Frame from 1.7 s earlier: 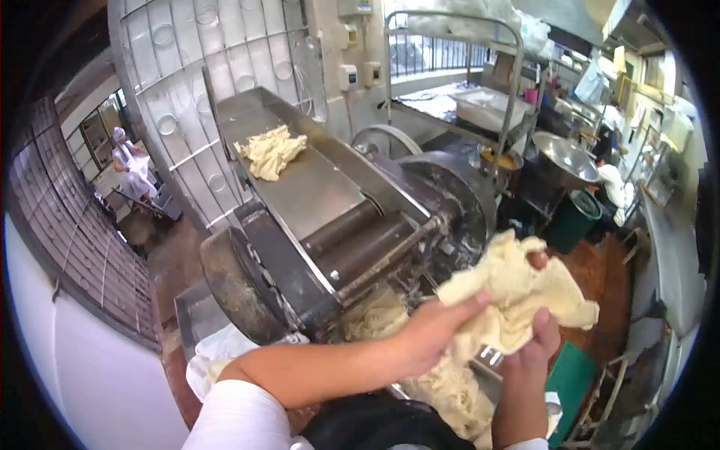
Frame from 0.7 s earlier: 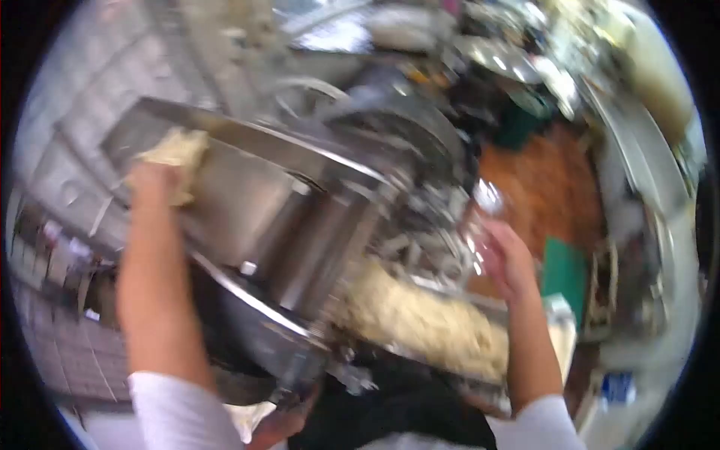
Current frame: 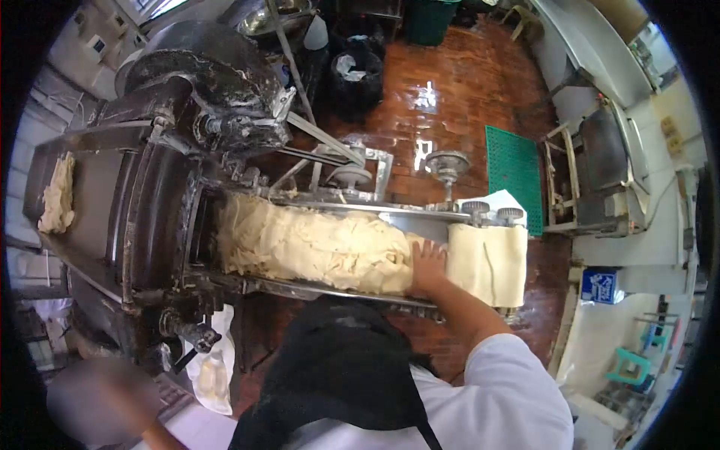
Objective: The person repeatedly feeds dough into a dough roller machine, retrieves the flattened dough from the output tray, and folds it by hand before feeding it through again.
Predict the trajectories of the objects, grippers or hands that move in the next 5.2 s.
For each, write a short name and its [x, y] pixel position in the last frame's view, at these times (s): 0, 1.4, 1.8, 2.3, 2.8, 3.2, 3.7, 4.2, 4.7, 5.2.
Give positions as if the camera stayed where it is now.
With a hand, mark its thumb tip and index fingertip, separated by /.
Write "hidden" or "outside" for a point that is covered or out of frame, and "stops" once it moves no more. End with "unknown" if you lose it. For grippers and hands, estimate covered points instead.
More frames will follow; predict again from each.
pale dough piece: [59, 193] [59, 193] [59, 193] [59, 193] [59, 193] [59, 193] [59, 193] [69, 180] [74, 187] [100, 202]
torn dough chunk: hidden [416, 285] [422, 275] [454, 274] [395, 255] hidden [52, 180] [80, 159] [83, 165] [125, 172]
left hand: [100, 368]/[104, 357] [277, 344]/[271, 336] [279, 343]/[271, 337] [288, 340]/[281, 331] [232, 413]/[234, 354] [96, 411]/[81, 357] unknown
right hand: [409, 289]/[420, 244] [402, 279]/[408, 263] [411, 271]/[411, 258] [453, 265]/[452, 243] [403, 249]/[374, 199] unknown

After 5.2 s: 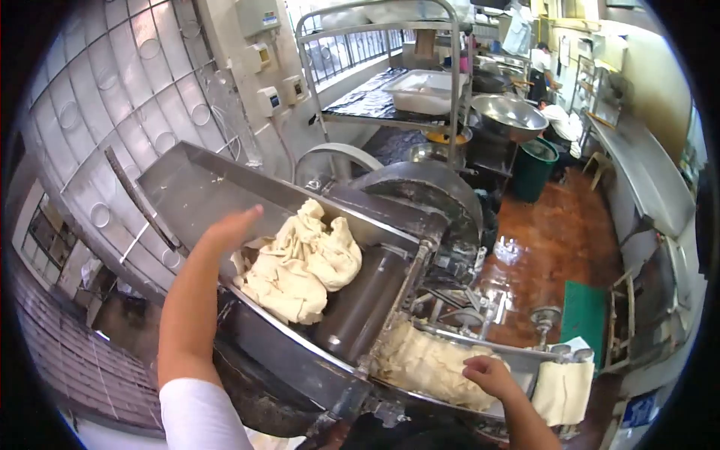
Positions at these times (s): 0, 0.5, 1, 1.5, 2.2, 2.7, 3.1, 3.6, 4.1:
pale dough piece: [295, 264] [318, 272] [322, 274] [322, 274] [410, 333] [443, 346] [449, 356] [490, 372] [550, 368]
left hand: [264, 209]/[253, 224] [312, 236]/[310, 235] [269, 220]/[248, 213] [291, 227]/[284, 228] [291, 221]/[285, 228] [392, 444]/outside [388, 353]/[395, 351] [441, 362]/[444, 363] [554, 400]/[556, 389]
right hand: [464, 375]/[466, 367] [472, 377]/[474, 370] [417, 326]/[392, 342] [368, 294]/[348, 298] [403, 327]/[395, 326] [454, 349]/[445, 346] [503, 359]/[497, 356] [522, 361]/[509, 369] [579, 351]/[555, 353]

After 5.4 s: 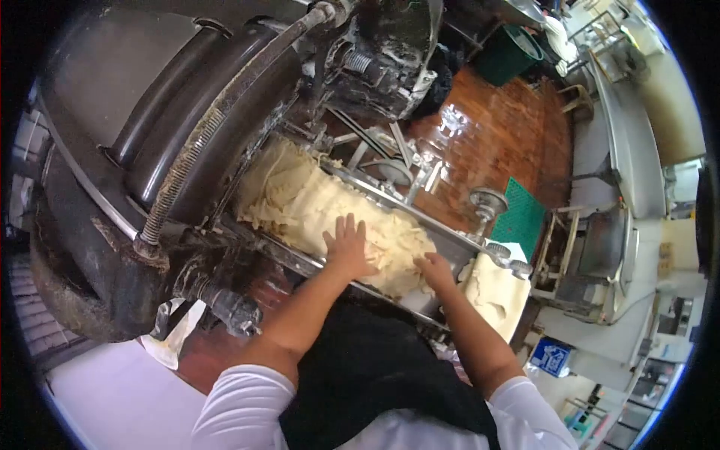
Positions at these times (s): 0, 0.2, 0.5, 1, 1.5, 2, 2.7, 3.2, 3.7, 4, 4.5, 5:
left hand: [371, 267]/[361, 222] [367, 257]/[363, 226] [352, 235]/[348, 218] [322, 223]/[318, 212] [277, 172]/[254, 180] [270, 190]/[257, 185] [287, 190]/[259, 184] [303, 214]/[282, 203] [315, 217]/[297, 210] [297, 217]/[294, 223] [317, 234]/[333, 230] [300, 225]/[300, 224]
right hand: [414, 262]/[425, 257] [412, 273]/[420, 263] [415, 269]/[426, 259] [351, 230]/[358, 228] [324, 215]/[333, 224] [319, 213]/[328, 222] [328, 230]/[337, 232] [358, 242]/[360, 240] [405, 268]/[405, 266] [426, 264]/[426, 266] [363, 281]/[356, 255] [364, 254]/[362, 244]

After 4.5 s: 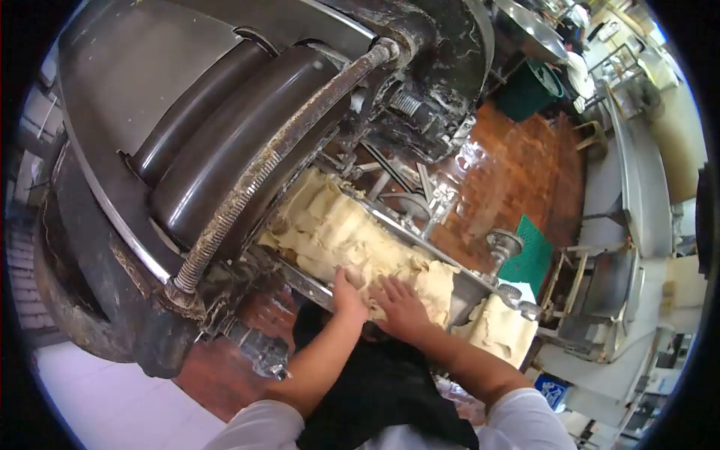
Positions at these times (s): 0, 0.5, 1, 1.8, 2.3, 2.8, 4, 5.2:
large ragged dough mass: [354, 250] [354, 252] [332, 230] [336, 230] [354, 240] [363, 241] [363, 266] [363, 266]
large pale dough piece: hidden hidden hidden hidden hidden [414, 281] [445, 300] hidden
left hand: [339, 267]/[353, 263] [322, 256]/[321, 254] [337, 252]/[335, 255] [326, 252]/[341, 253] [321, 220]/[335, 220] [391, 291]/[371, 261] [446, 294]/[434, 273] unknown
right hand: [380, 317]/[377, 292] [383, 291]/[382, 280] [330, 225]/[343, 207] [345, 241]/[357, 223] [365, 272]/[368, 262] [394, 309]/[391, 287] [477, 303]/[457, 298] unknown

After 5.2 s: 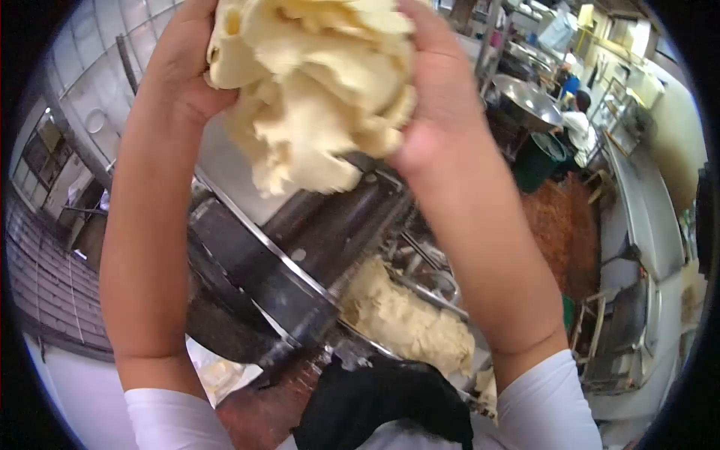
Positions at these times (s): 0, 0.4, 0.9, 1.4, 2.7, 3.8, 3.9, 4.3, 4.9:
large pale dough piece: [313, 84] [253, 159] [246, 155] [246, 155] [246, 155] [246, 155] [243, 153] [287, 181] [286, 191]
left hand: outside [211, 128]/[206, 129] [184, 212]/[221, 186] [335, 361]/[354, 345] [318, 423]/[333, 368] [249, 113]/[251, 118] [232, 112]/[237, 121] [283, 130]/[290, 140] [263, 167]/[267, 167]
right hand: outside [270, 154]/[285, 155] [441, 233]/[456, 220] [445, 217]/[445, 234] [476, 241]/[460, 246] [447, 359]/[442, 361] [445, 362]/[441, 368] [431, 346]/[429, 348] [387, 290]/[374, 298]

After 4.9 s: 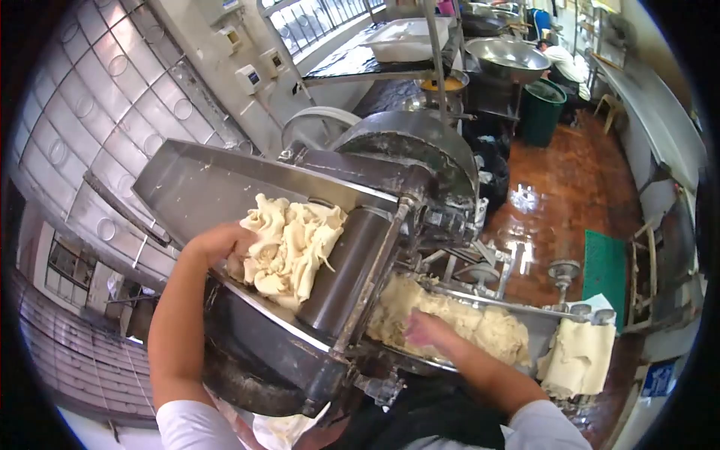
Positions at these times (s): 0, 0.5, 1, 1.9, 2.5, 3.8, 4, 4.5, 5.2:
large pale dough piece: [288, 247] [300, 248] [302, 252] [431, 317] [467, 325] [285, 220] [319, 247] [321, 254] [397, 290]
left hand: [254, 238]/[261, 234] [287, 251]/[281, 228] [299, 255]/[280, 260] [429, 417]/[430, 420] [392, 331]/[402, 327] [174, 141]/[193, 143] [215, 183]/[213, 190] [180, 184]/[198, 192] outside
right hand: [413, 312]/[405, 322] [357, 264]/[340, 271] [369, 280]/[359, 286] [483, 313]/[474, 303] [546, 331]/[541, 321] [410, 292]/[404, 274] [405, 293]/[404, 279] [464, 312]/[460, 306] [578, 354]/[590, 355]

